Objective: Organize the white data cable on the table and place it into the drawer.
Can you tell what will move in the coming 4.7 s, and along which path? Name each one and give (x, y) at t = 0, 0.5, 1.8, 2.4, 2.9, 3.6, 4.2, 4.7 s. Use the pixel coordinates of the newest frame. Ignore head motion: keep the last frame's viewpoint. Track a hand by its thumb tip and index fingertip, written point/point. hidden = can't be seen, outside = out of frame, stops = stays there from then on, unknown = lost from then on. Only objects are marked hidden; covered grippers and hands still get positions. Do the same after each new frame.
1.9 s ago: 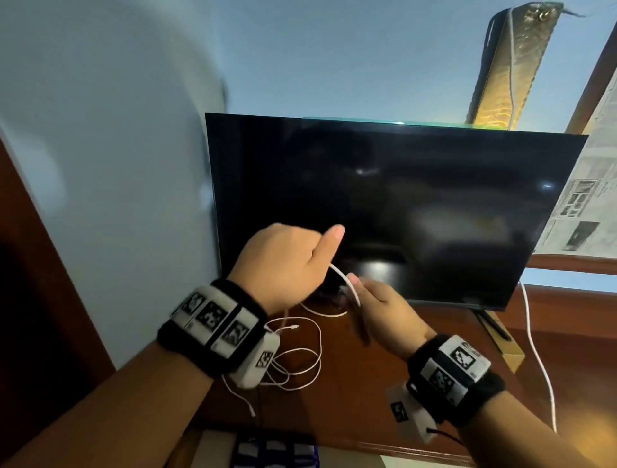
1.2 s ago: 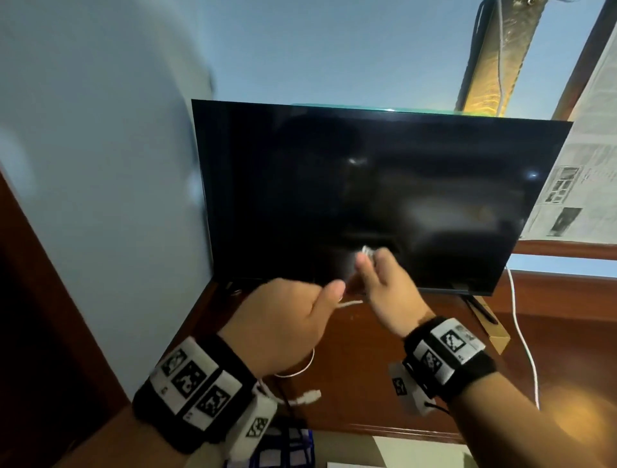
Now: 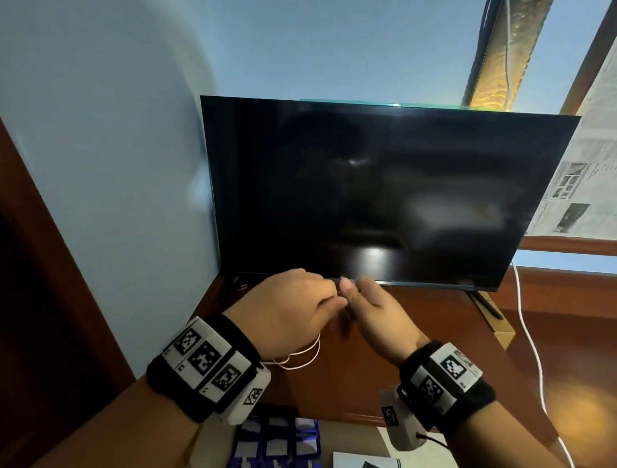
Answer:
white data cable: (342, 292) (336, 305) (316, 320) (294, 330) (259, 350) (235, 377) (234, 401) outside
left hand: (345, 299)/(330, 310) (313, 278)/(309, 294) (302, 297)/(313, 303) (284, 341)/(289, 305) (254, 359)/(246, 332) (213, 379)/(226, 365) (210, 415)/(220, 404) outside
right hand: (340, 279)/(348, 303) (342, 278)/(333, 307) (330, 294)/(311, 313) (296, 312)/(294, 326) (258, 336)/(257, 348) (226, 368)/(230, 379) (235, 386)/(232, 393) outside

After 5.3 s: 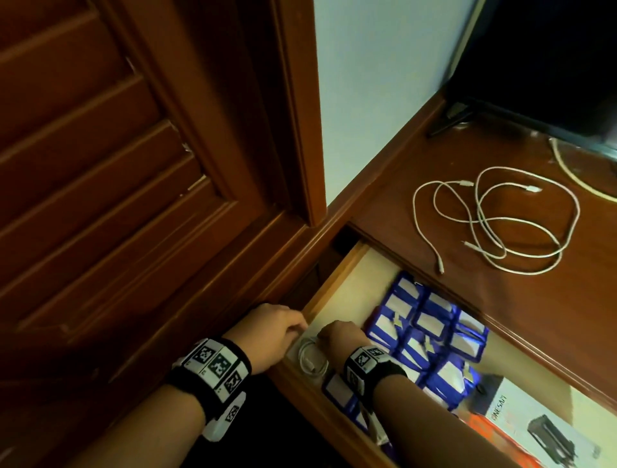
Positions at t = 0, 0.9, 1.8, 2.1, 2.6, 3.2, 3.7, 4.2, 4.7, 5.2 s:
white data cable: (525, 207) (525, 207) outside outside hidden hidden hidden hidden hidden hidden
left hand: (295, 329)/(308, 326) (424, 247)/(439, 225) outside outside unknown
right hand: (320, 337)/(324, 343) (479, 265)/(481, 241) unknown

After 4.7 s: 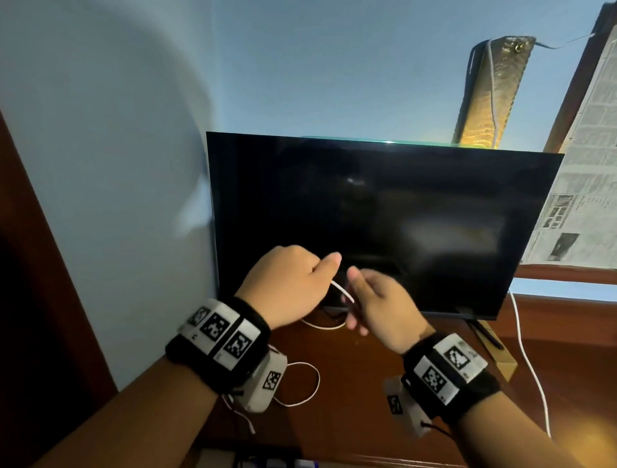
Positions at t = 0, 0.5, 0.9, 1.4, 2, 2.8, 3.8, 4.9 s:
white data cable: (343, 292) (387, 254) (344, 315) (330, 326) (291, 354) (299, 378) (331, 372) (326, 391)
left hand: (339, 249)/(304, 293) (329, 308)/(306, 343) (341, 272)/(297, 311) (303, 327)/(302, 358) (245, 372)/(252, 384) (294, 347)/(301, 367) (309, 378)/(316, 377) (322, 397)/(319, 390)
right hand: (349, 267)/(346, 300) (427, 210)/(408, 233) (346, 291)/(343, 319) (344, 302)/(329, 321) (304, 331)/(291, 349) (307, 344)/(296, 369) (355, 350)/(350, 372) (343, 370)/(326, 378)

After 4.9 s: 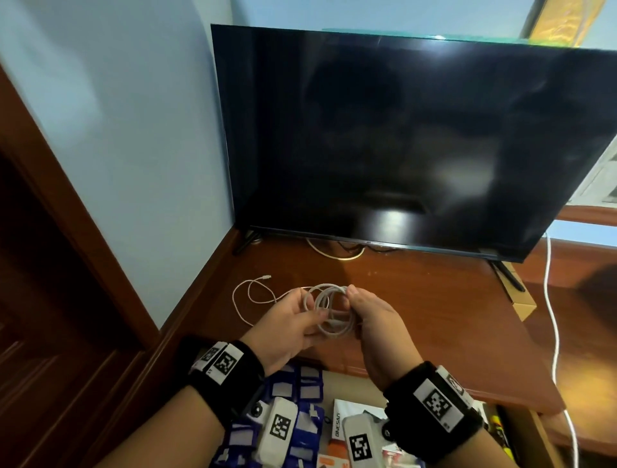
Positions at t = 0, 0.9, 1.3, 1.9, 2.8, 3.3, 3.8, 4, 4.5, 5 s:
white data cable: (331, 309) (317, 256) (319, 266) (311, 274) (306, 289) (299, 302) (296, 302) (284, 310) (250, 310) (249, 317)
left hand: (325, 311)/(323, 305) (305, 280)/(319, 283) (278, 291)/(286, 301) (270, 257)/(273, 279) (307, 285)/(310, 278) (304, 294)/(304, 278) (298, 286)/(311, 279) (286, 292)/(298, 279) (250, 290)/(261, 269) (251, 298)/(265, 279)
right hand: (348, 288)/(330, 294) (345, 250)/(331, 265) (346, 257)/(332, 273) (334, 269)/(321, 286) (320, 277)/(315, 293) (319, 295)/(307, 304) (311, 297)/(301, 297) (293, 304)/(293, 306) (267, 300)/(259, 297) (255, 309)/(251, 307)

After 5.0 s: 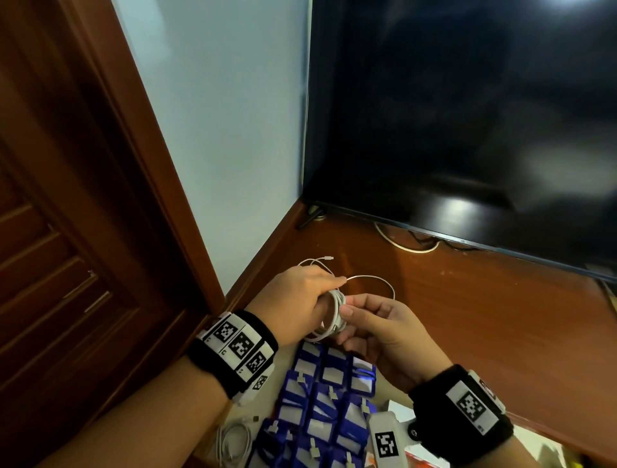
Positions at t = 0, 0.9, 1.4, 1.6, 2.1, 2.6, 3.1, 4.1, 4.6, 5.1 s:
white data cable: (331, 315) (331, 321) (338, 312) (336, 313) (304, 347) (263, 382) (247, 398) (247, 398) hidden hidden
white data cable: (347, 278) (347, 278) (347, 278) (347, 278) (347, 278) (347, 278) (347, 278) (302, 259) (368, 213) (502, 149)
left hand: (330, 291)/(345, 271) (324, 296)/(321, 302) (340, 288)/(344, 293) (341, 298)/(347, 291) (294, 331)/(299, 318) (239, 376)/(239, 368) (218, 391)/(227, 389) (261, 317)/(268, 308) (371, 226)/(370, 243) (463, 194)/(461, 213)
right hand: (342, 310)/(332, 303) (345, 315)/(340, 319) (345, 306)/(350, 299) (346, 308)/(357, 283) (314, 337)/(306, 327) (274, 363)/(274, 359) (253, 387)/(247, 386) (322, 312)/(326, 308) (412, 191)/(403, 214) outside

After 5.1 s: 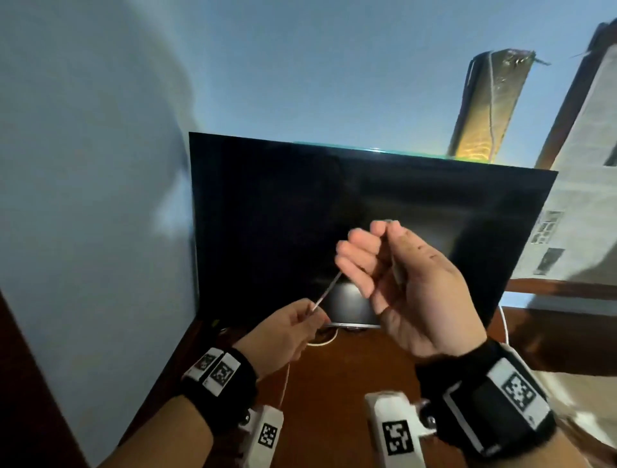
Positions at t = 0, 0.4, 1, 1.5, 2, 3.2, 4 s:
white data cable: (328, 291) (370, 309) (383, 303) (325, 330) (359, 333) (299, 384) (294, 396)
left hand: (324, 312)/(325, 328) (368, 320)/(356, 358) (356, 338)/(336, 383) (324, 265)/(293, 318) (313, 384)/(290, 438) (298, 376)/(274, 418) (277, 385)/(273, 380)
right hand: (390, 226)/(367, 231) (371, 281)/(362, 293) (425, 242)/(406, 260) (350, 314)/(319, 361) (381, 273)/(376, 293) (300, 363)/(295, 393) (308, 364)/(302, 404)

